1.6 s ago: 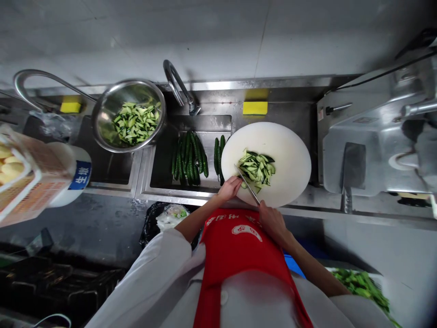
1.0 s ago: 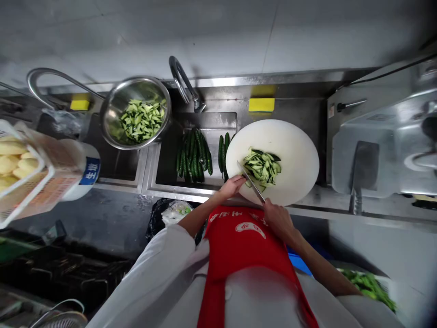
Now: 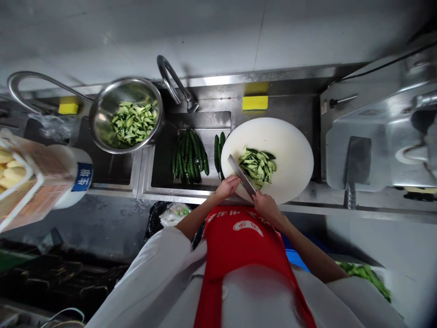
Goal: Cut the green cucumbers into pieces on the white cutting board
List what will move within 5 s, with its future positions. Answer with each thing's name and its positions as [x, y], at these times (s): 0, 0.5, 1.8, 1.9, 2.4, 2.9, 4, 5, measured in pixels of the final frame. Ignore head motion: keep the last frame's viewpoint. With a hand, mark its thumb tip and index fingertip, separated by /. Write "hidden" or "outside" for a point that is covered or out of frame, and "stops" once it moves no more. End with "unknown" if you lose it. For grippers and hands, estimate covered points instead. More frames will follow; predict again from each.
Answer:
steel cleaver with black handle: [244, 179] [262, 179] [312, 185] [309, 180] [279, 170] [288, 174] [122, 113] [217, 160]
large steel bowl: [126, 115] [126, 115] [126, 115] [126, 115] [126, 115] [126, 115] [126, 115] [131, 166]
large bunch of cucumber slices: [258, 165] [258, 165] [263, 166] [265, 165] [270, 157] [288, 163] [107, 117] hidden
left hand: [240, 183]/[243, 181] [253, 185]/[258, 175] [259, 184]/[253, 173] [259, 174]/[246, 162] [283, 164]/[276, 151] [295, 173]/[296, 161] [122, 111]/[121, 102] [128, 202]/[133, 199]
right hand: [256, 197]/[258, 198] [276, 198]/[279, 194] [314, 199]/[318, 202] [310, 194]/[312, 197] [278, 186]/[280, 187] [279, 192]/[282, 196] [125, 122]/[130, 121] [210, 178]/[223, 183]

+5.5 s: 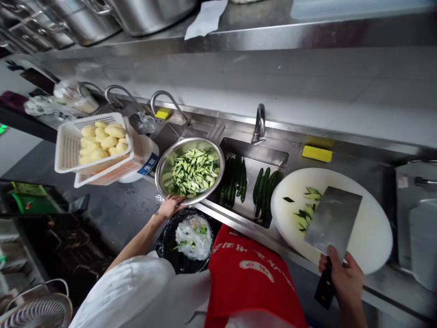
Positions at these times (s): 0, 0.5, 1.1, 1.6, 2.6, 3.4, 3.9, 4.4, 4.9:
steel cleaver with black handle: [333, 228] [354, 244] [354, 266] [319, 227] [210, 174] [323, 222] [318, 221] stops
small bunch of cucumber slices: [307, 210] [307, 210] [315, 209] [318, 212] [185, 174] hidden hidden hidden hidden
long green cucumber: hidden hidden hidden hidden hidden hidden [244, 177] [249, 171] [255, 165]
left hand: [185, 206]/[186, 200] [184, 214]/[190, 205] [317, 225]/[322, 198] [324, 227]/[327, 203] [170, 170]/[174, 170] [269, 145]/[268, 141] [246, 191]/[242, 191] unknown
right hand: [327, 246]/[337, 257] [349, 263]/[355, 273] [348, 280]/[345, 288] [316, 239]/[316, 245] [221, 190]/[225, 195] [312, 243]/[322, 245] [304, 236]/[313, 241] stops

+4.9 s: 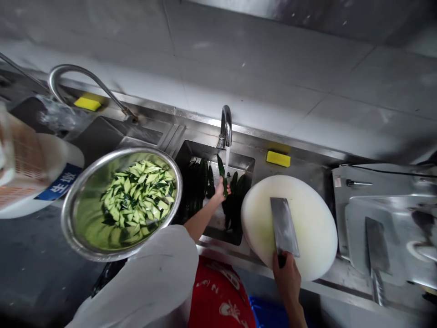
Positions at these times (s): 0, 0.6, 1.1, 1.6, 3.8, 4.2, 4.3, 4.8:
steel cleaver with black handle: [284, 230] [284, 229] [283, 229] [288, 229] [298, 235] [298, 235] [298, 235] hidden
long green cucumber: [222, 174] [218, 164] [223, 161] [221, 161] hidden outside outside outside
left hand: [222, 175]/[227, 181] [224, 175]/[223, 176] [228, 172]/[229, 172] [223, 169]/[225, 173] unknown
right hand: [275, 253]/[280, 254] [276, 253]/[280, 253] [276, 253]/[280, 254] [283, 256]/[288, 255] [234, 234]/[229, 223] [203, 278]/[196, 268] [186, 311]/[181, 303] outside

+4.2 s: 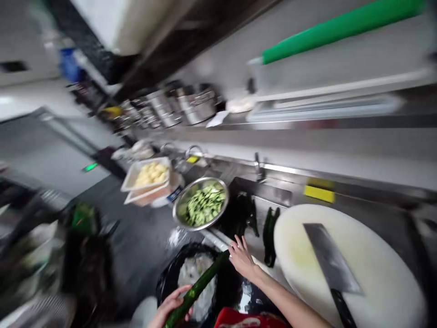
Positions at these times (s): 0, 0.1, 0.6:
long green cucumber: [197, 289] outside outside
left hand: [174, 310]/[184, 300] outside/[167, 324] outside
right hand: [228, 257]/[225, 248] [215, 276]/[213, 270] [157, 321]/[162, 316]

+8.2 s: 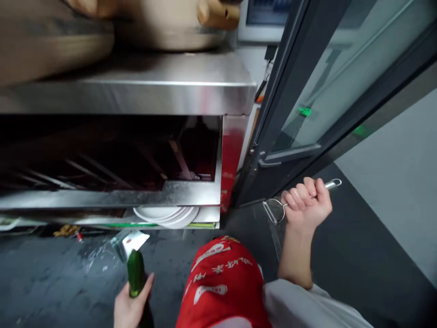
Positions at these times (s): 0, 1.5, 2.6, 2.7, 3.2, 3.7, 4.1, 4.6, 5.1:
metal vegetable peeler: [300, 197] outside outside outside hidden hidden hidden hidden hidden
right hand: [306, 177]/[305, 193] outside outside unknown

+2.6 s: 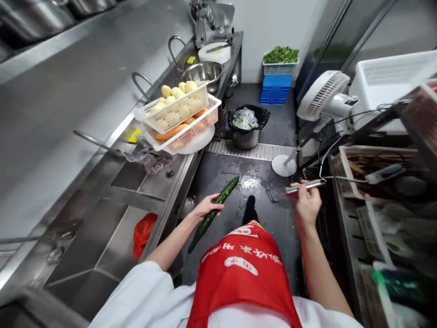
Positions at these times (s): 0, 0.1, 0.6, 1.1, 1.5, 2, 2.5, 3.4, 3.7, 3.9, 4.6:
long green cucumber: [214, 210] [225, 180] [232, 105] [238, 90] [242, 82] [240, 81] [242, 81] [243, 80] [243, 81] [243, 82] [243, 77]
metal vegetable peeler: [296, 189] [285, 149] [244, 79] [252, 68] [245, 67] [245, 67] [246, 67] [250, 65] [254, 64] [249, 66] [254, 64]
left hand: [227, 207]/[227, 198] [235, 177]/[233, 170] [240, 96]/[239, 100] [242, 84]/[240, 89] [246, 75]/[242, 83] stops
right hand: [302, 184]/[303, 181] [284, 148]/[284, 149] [243, 76]/[244, 80] [250, 67]/[251, 68] [244, 66]/[245, 69] [244, 65]/[244, 69] [245, 63]/[246, 68] [250, 62]/[250, 66] [252, 63]/[253, 67] [249, 63]/[249, 67] [252, 63]/[253, 67]

